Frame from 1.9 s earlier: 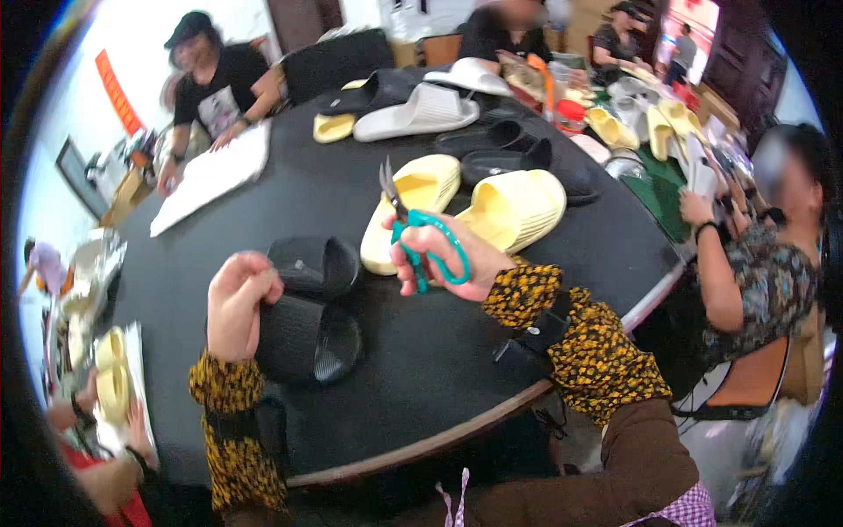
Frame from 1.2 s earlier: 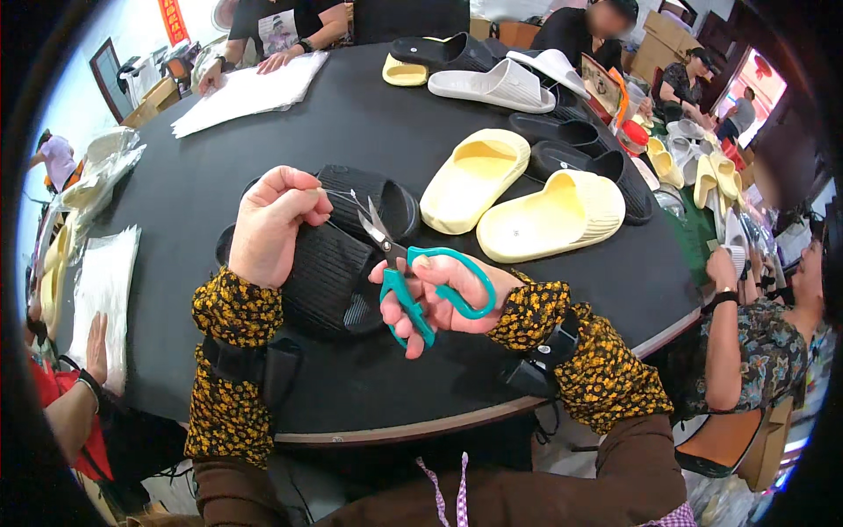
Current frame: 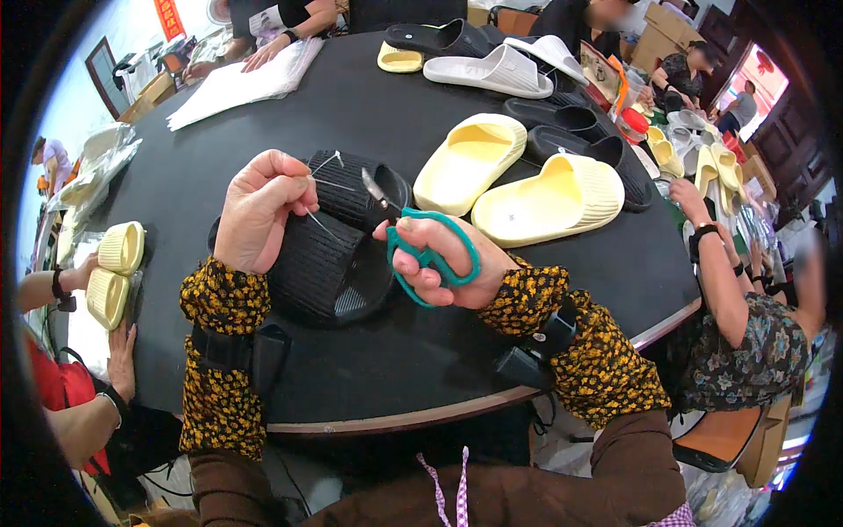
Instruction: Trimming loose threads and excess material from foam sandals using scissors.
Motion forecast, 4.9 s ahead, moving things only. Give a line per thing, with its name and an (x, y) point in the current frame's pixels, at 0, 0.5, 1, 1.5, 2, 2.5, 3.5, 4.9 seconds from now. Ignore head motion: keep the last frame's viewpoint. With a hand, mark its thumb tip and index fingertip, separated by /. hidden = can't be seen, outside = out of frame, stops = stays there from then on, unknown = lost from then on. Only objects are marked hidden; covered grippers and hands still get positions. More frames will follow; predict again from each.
teal-handled scissors: (408, 227) (424, 224) (427, 213) (428, 221) (431, 207) (422, 217) (421, 218) (398, 246)
black foam sandal: (314, 267) (314, 267) (314, 267) (314, 267) (314, 267) (314, 267) (314, 267) (305, 218)
black foam sandal: (345, 187) (345, 187) (345, 187) (345, 187) (345, 187) (345, 187) (345, 187) (229, 171)
clear plastic thread: (327, 182) (336, 282) (331, 407) hidden hidden hidden hidden hidden
left hand: (301, 182)/(300, 173) (316, 237)/(314, 230) (277, 432)/(275, 434) (307, 465)/(309, 464) (266, 413)/(265, 410) (270, 432)/(269, 430) (237, 302)/(241, 281) (259, 213)/(244, 172)
right hand: (403, 222)/(382, 241) (426, 215)/(405, 226) (428, 202)/(408, 212) (425, 214)/(407, 219) (426, 191)/(407, 205) (420, 204)/(399, 216) (409, 218)/(395, 221) (394, 276)/(395, 233)

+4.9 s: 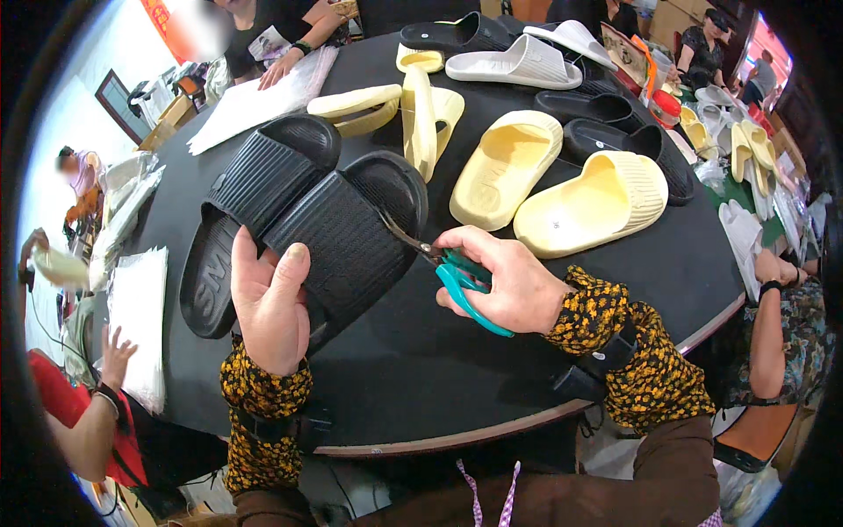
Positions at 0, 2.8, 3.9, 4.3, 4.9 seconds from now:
teal-handled scissors: (445, 263) (505, 216) (536, 175) (547, 164) (583, 135)
black foam sandal: (345, 244) (341, 285) (403, 294) (410, 302) (358, 363)
black foam sandal: (257, 204) (301, 184) (390, 178) (431, 169) (455, 209)
left hand: (295, 245)/(274, 201) (386, 291)/(372, 218) (374, 307)/(345, 225) (369, 304)/(372, 271) (310, 362)/(343, 357)
right hand: (443, 296)/(441, 250) (486, 243)/(494, 192) (502, 199)/(514, 157) (523, 175)/(525, 151) (573, 146)/(557, 126)

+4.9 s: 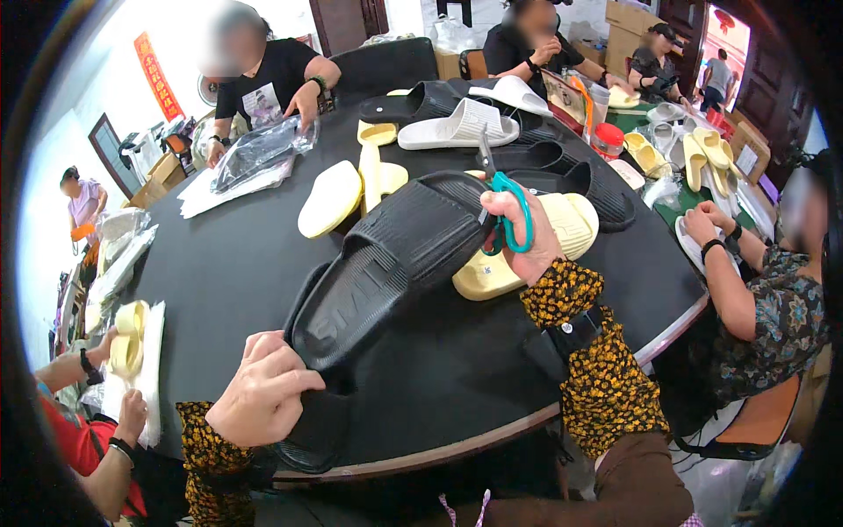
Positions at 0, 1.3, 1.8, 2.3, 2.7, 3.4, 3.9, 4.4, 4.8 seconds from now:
teal-handled scissors: (498, 187) (442, 233) (474, 192) (482, 190) (533, 177) (508, 191) (485, 203) (508, 192) (508, 194)
black foam sandal: (320, 382) (344, 381) (376, 346) (440, 301) (479, 223) (515, 183) stops
black foam sandal: (391, 263) (384, 307) (420, 267) (435, 216) (457, 171) (475, 148) stops
pair of yellow foam sandals: (353, 191) (353, 191) (353, 191) (353, 191) (353, 191) (353, 191) (357, 194) (413, 82) (487, 94)
left hand: (287, 388)/(312, 382) (325, 456)/(294, 390) (353, 423)/(323, 341) (407, 336)/(393, 270) (464, 257)/(442, 200) (428, 225)/(425, 206) (369, 226)/(348, 209) (382, 95)/(392, 81) (452, 90)/(468, 98)
right hand: (486, 199)/(478, 183) (426, 249)/(427, 236) (459, 196)/(469, 185) (467, 197)/(470, 178) (515, 180)/(514, 162) (495, 195)/(497, 175) (467, 212)/(472, 195) (487, 196)/(489, 182) (491, 193)/(492, 180)

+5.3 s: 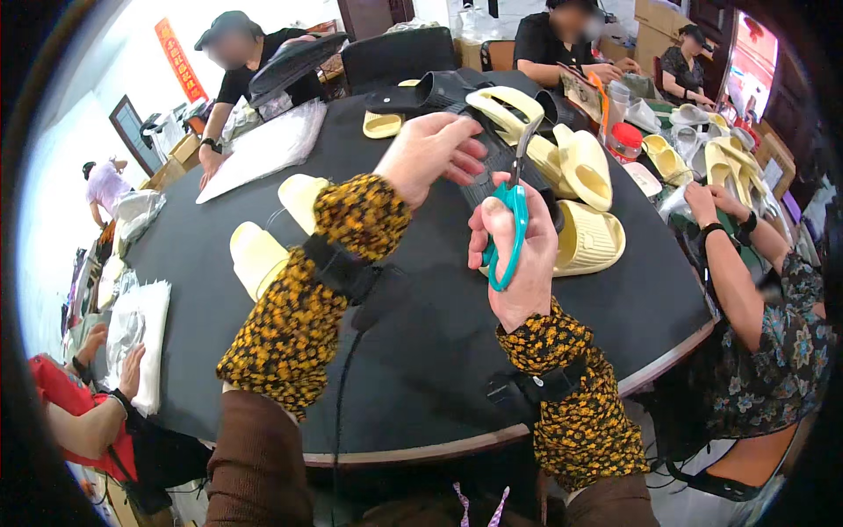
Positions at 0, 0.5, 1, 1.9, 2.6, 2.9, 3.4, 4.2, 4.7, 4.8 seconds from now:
teal-handled scissors: (511, 200) (458, 229) (418, 263) (357, 255) (360, 308) (362, 304) (371, 295) (398, 256) (398, 264) (403, 258)
yellow foam sandal: (258, 258) (261, 255) (312, 302) stops
clear plastic thread: hidden (279, 218) (352, 274) (317, 270) (320, 274) (322, 271) (326, 274) (376, 352) (295, 440) (289, 437)
left hand: (462, 120)/(471, 134) (318, 261)/(309, 254) (346, 270)/(355, 245) (300, 258)/(303, 237) (300, 257)/(302, 235) (300, 261)/(302, 238) (304, 266)/(307, 241) (382, 344)/(391, 332) (344, 511)/(361, 516) (319, 508)/(333, 511)
right hand: (485, 201)/(494, 178) (435, 237)/(442, 215) (413, 271)/(401, 263) (361, 251)/(338, 269) (361, 313)/(344, 319) (363, 312)/(346, 315) (365, 305)/(357, 306) (388, 254)/(382, 256) (395, 257)/(390, 260) (398, 249)/(393, 253)

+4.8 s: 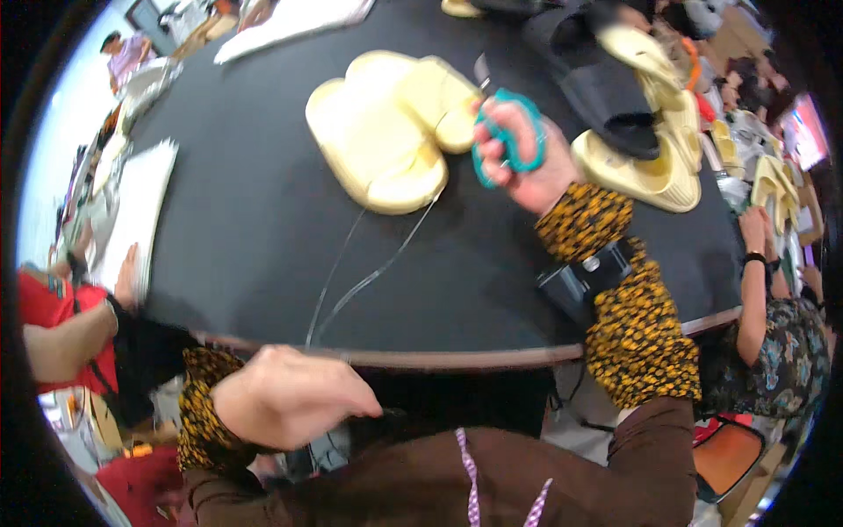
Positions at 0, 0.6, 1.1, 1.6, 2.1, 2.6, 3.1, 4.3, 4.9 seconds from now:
teal-handled scissors: (495, 116) (503, 115) (498, 114) (514, 117) (477, 117) (492, 115) (491, 115) (649, 59) (598, 47)
yellow foam sandal: (375, 148) (375, 148) (375, 148) (375, 148) (375, 148) (375, 148) (375, 148) (496, 84) outside
yellow foam sandal: (421, 96) (421, 96) (421, 96) (421, 96) (421, 96) (421, 96) (421, 96) outside outside
left hand: (346, 404)/(368, 409) (323, 388)/(328, 384) (339, 372)/(343, 368) (321, 363)/(320, 354) (350, 376)/(352, 366) (360, 408)/(364, 385) (334, 202)/(336, 163) (466, 41)/(466, 8) outside
right hand: (497, 104)/(482, 110) (498, 104)/(479, 108) (493, 103)/(475, 107) (510, 105)/(488, 109) (495, 114)/(483, 119) (486, 111)/(479, 118) (487, 113)/(483, 123) (648, 45)/(628, 33) (572, 49)/(594, 23)

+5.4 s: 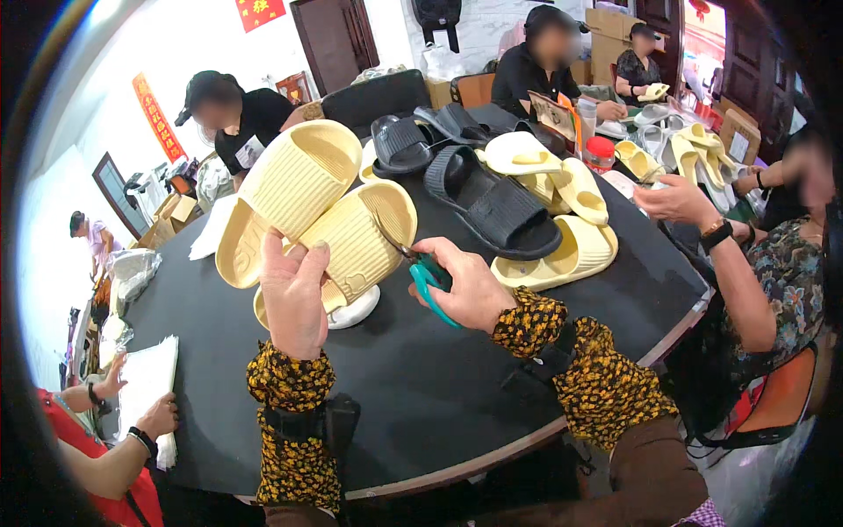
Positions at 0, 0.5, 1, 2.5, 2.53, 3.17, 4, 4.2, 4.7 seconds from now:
teal-handled scissors: (419, 263) (423, 252) (424, 251) (485, 205) (489, 204) (518, 188) (477, 230) (470, 238) (473, 222)
yellow foam sandal: (345, 248) (357, 274) (365, 287) (333, 275) (326, 268) (335, 279) (328, 284) (325, 277) (313, 251)
yellow foam sandal: (290, 198) (322, 204) (343, 213) (396, 209) (399, 209) (421, 205) (402, 253) (394, 252) (370, 209)
left hand: (321, 245)/(296, 210) (350, 263)/(333, 226) (369, 273)/(355, 233) (336, 279)/(332, 240) (333, 276)/(327, 236) (348, 289)/(352, 284) (305, 289)/(292, 273) (285, 273)/(283, 266) (258, 268)/(265, 247)
right hand: (416, 286)/(419, 248) (420, 273)/(425, 237) (420, 268)/(427, 236) (465, 220)/(474, 197) (472, 215)/(480, 193) (505, 198)/(511, 178) (465, 240)/(466, 228) (458, 246)/(459, 233) (459, 222)/(460, 213)

